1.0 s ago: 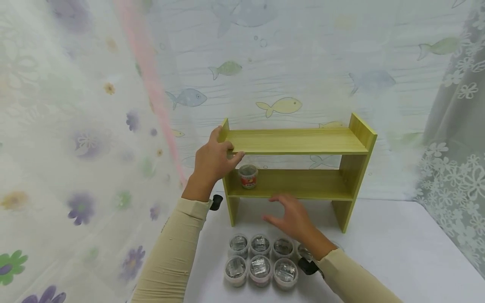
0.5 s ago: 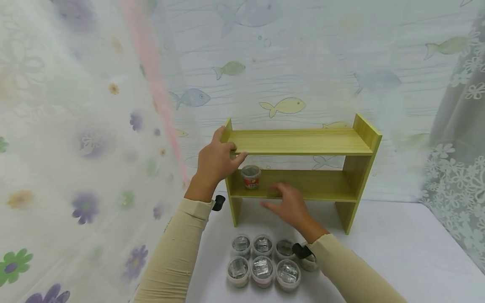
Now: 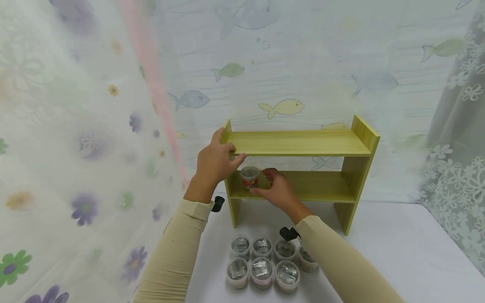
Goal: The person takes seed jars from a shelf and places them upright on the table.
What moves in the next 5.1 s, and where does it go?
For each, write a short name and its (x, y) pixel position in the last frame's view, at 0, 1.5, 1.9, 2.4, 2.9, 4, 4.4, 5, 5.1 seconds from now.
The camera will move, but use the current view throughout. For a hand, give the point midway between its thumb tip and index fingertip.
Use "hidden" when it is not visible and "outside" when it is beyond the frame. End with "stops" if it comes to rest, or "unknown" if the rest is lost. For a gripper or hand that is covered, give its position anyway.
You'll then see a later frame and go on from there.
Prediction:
small clear plastic seed jar with red label: (250, 178) (258, 179) (261, 180) (263, 183) (268, 187) (286, 208) (297, 223) (309, 243) (310, 249)
right hand: (255, 180) (256, 174) (258, 177) (259, 180) (263, 184) (281, 207) (292, 221) (304, 242) (306, 249)

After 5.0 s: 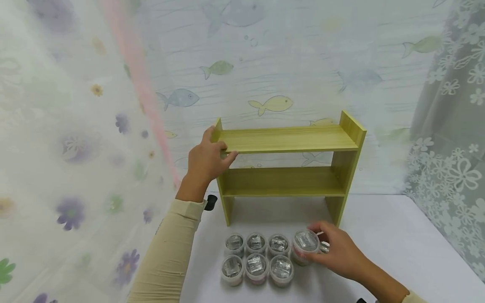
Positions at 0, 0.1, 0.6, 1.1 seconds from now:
small clear plastic seed jar with red label: (306, 244) (307, 249) (309, 268) (308, 273)
right hand: (301, 243) (303, 250) (305, 268) (305, 274)

